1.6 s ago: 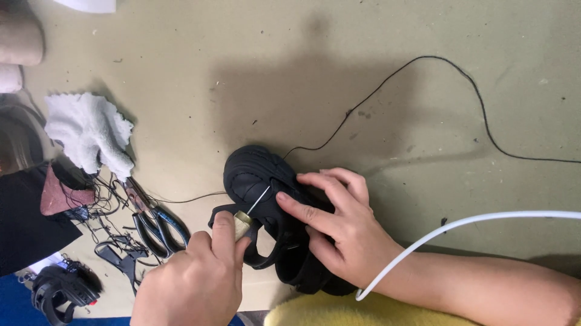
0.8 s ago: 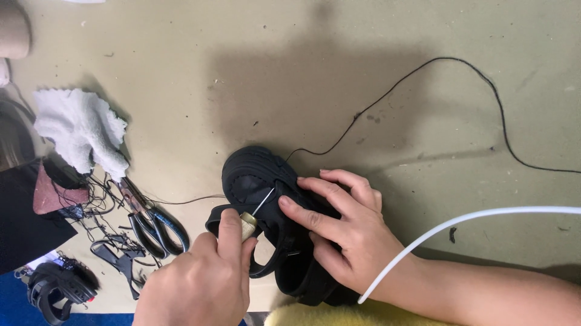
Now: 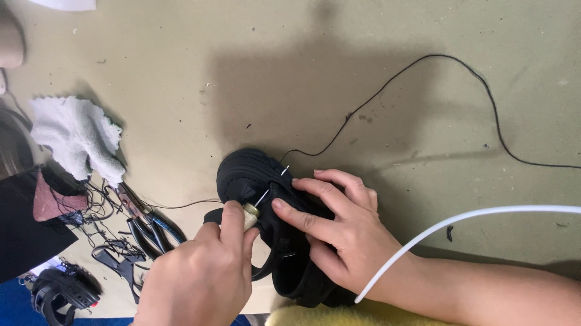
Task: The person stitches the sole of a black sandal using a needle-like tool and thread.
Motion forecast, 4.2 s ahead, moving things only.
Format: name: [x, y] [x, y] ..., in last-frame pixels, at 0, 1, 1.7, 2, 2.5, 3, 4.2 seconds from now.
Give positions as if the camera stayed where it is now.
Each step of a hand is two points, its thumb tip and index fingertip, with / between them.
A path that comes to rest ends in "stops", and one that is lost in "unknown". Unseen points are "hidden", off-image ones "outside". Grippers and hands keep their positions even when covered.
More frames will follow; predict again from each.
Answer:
black sandal: [277, 228] [255, 246] [234, 222] [237, 220] [230, 225] [228, 226] [235, 309]
wooden-handled stitching awl: [250, 216] [212, 212] [178, 219] [182, 217] [176, 222] [175, 225] [210, 269]
long black thread: [381, 89] [381, 89] [302, 132] [335, 117] [289, 89] [275, 81] [338, 216]
left hand: [254, 230]/[229, 205] [194, 217]/[198, 209] [180, 219]/[165, 209] [189, 216]/[171, 207] [185, 228]/[167, 211] [184, 230]/[166, 212] [195, 280]/[213, 251]
right hand: [315, 231]/[275, 208] [282, 241]/[259, 209] [247, 226]/[217, 191] [265, 208]/[272, 203] unknown

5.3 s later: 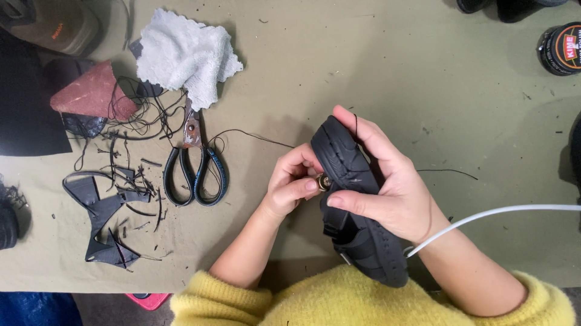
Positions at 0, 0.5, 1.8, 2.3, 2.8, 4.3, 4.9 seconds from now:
black sandal: [358, 197] [381, 185] [379, 181] stops
wooden-handled stitching awl: [322, 183] [331, 174] [329, 168] [330, 169] [330, 169] [330, 164] [331, 162]
long black thread: [419, 170] [404, 115] [431, 152] [417, 148] [470, 131] [391, 135] [387, 134]
left hand: [316, 182]/[318, 173] [338, 178]/[335, 170] [336, 170]/[331, 165] stops
right hand: [331, 196]/[341, 112] [432, 109]/[405, 84] unknown

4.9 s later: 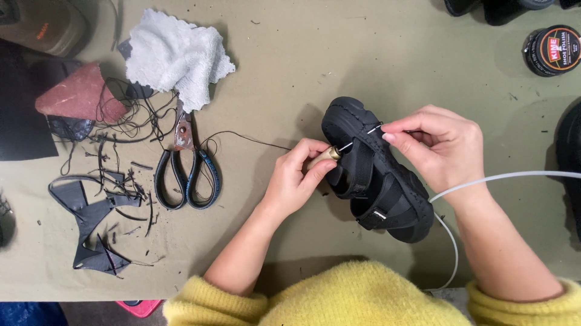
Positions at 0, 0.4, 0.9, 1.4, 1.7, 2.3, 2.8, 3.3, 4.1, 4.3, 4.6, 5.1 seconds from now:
black sandal: [374, 172] [376, 166] [369, 146] [372, 136] [371, 138] [367, 139] [368, 137] [369, 139] [377, 137] [373, 135] [369, 136] [366, 137]
wooden-handled stitching awl: [327, 157] [331, 150] [329, 140] [329, 137] [330, 147] [322, 154] [321, 154] [320, 161] [300, 170] [291, 160] [295, 155] [298, 159]
long black thread: [383, 126] [374, 112] [366, 94] [260, 128] [260, 128] [260, 128] [260, 128] [260, 128] [263, 131] [260, 127] stops
left hand: [332, 162]/[327, 157] [328, 155]/[328, 154] [330, 145]/[322, 118] [328, 146]/[322, 110] [320, 140]/[320, 110] [317, 156]/[321, 127] [316, 164]/[317, 133] [312, 167]/[318, 139] [294, 181]/[296, 151] [283, 170]/[287, 142] [290, 164]/[293, 137] [293, 165]/[298, 140]
right hand: [386, 133]/[386, 132] [375, 164]/[378, 126] [369, 141]/[371, 107] [383, 122]/[371, 98] [381, 120]/[370, 99] [374, 123]/[364, 102] [377, 123]/[363, 101] [382, 127]/[366, 103] [384, 120]/[378, 97] [383, 124]/[371, 99] [371, 121]/[370, 101] [372, 121]/[368, 105]

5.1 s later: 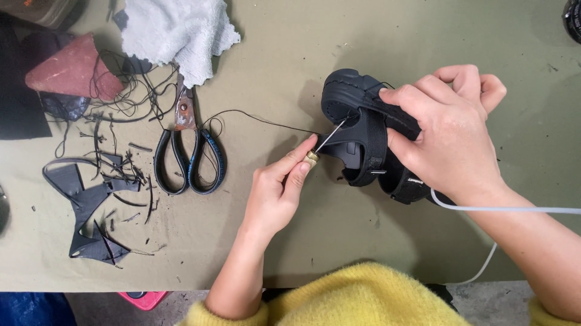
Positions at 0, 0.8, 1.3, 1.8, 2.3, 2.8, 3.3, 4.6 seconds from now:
black sandal: [383, 136] [381, 134] [386, 141] [394, 154] [390, 164] [398, 174] [406, 184] [412, 185]
wooden-handled stitching awl: [310, 159] [296, 165] [214, 188] [137, 209] [297, 123] [317, 139] [324, 155] [323, 158]
long black thread: [268, 122] [272, 118] [266, 150] [253, 199] [222, 228] [388, 126] [392, 130] [437, 125]
left hand: [305, 165]/[310, 139] [285, 166]/[301, 140] outside [179, 157]/[169, 128] [327, 136]/[322, 95] [345, 153]/[342, 113] [352, 167]/[355, 132] [356, 173]/[359, 149]
right hand: [390, 118]/[386, 101] [388, 118]/[384, 100] [389, 133]/[384, 106] [389, 143]/[385, 110] [384, 158]/[376, 128] [386, 130]/[388, 132] [399, 107]/[408, 120] [467, 71]/[472, 90]

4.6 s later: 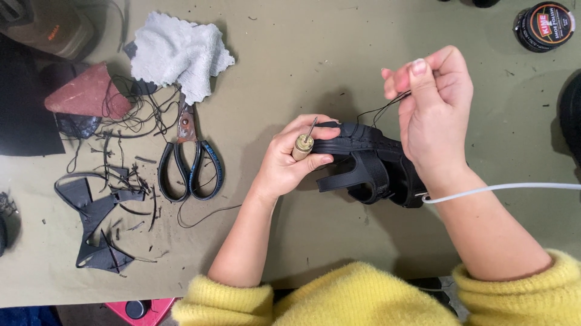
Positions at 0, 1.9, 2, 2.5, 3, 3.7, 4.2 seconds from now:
black sandal: [381, 163] [388, 168] [390, 170] [377, 163] [411, 146] [408, 148] [400, 150]
wooden-handled stitching awl: [303, 145] [302, 149] [303, 151] [305, 149] [318, 160] [265, 146] [300, 162]
long black thread: [390, 103] [453, 113] [453, 113] [453, 113] [238, 208] [309, 161] [327, 151]
left hand: [333, 157]/[334, 135] [331, 166]/[332, 139] [330, 164]/[333, 141] [329, 153]/[330, 126] [334, 169]/[328, 167] [299, 143]/[304, 143] [308, 156]/[323, 151]
right hand: [411, 59]/[418, 75] [535, 80]/[531, 64] [497, 91]/[490, 69] [363, 177]/[374, 117] [411, 151]/[427, 112] [407, 164]/[417, 115] [402, 157]/[409, 119]

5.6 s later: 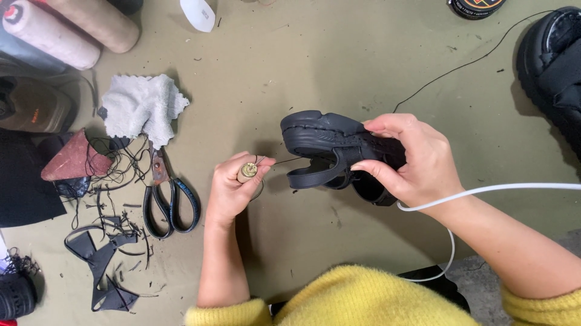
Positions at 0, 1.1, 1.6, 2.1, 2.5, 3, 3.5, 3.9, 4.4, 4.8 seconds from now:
black sandal: [350, 154] [338, 162] [330, 164] stops
wooden-handled stitching awl: [248, 171] [234, 147] [240, 163] [262, 166] [265, 165] [263, 164] [265, 162] [266, 161] [266, 163] [265, 157]
long black thread: [283, 161] [264, 148] [415, 94] [409, 104] [368, 147] [372, 143] [376, 144] [379, 144] [401, 121] [398, 129]
left hand: [267, 167]/[268, 170] [251, 145]/[254, 146] [265, 166]/[258, 125] [287, 169]/[283, 132] [289, 170]/[285, 133] [291, 168]/[285, 133] [293, 167]/[286, 134] [293, 167]/[287, 132] [292, 168]/[287, 131] [287, 162]/[269, 119]
right hand: [354, 166]/[374, 126] [336, 178]/[358, 133] [328, 178]/[335, 141] [345, 158]/[355, 158] [334, 151]/[356, 155] [333, 133]/[352, 144] [340, 130]/[359, 146] [346, 131]/[362, 147] [352, 150]/[372, 166] [344, 151]/[360, 173]

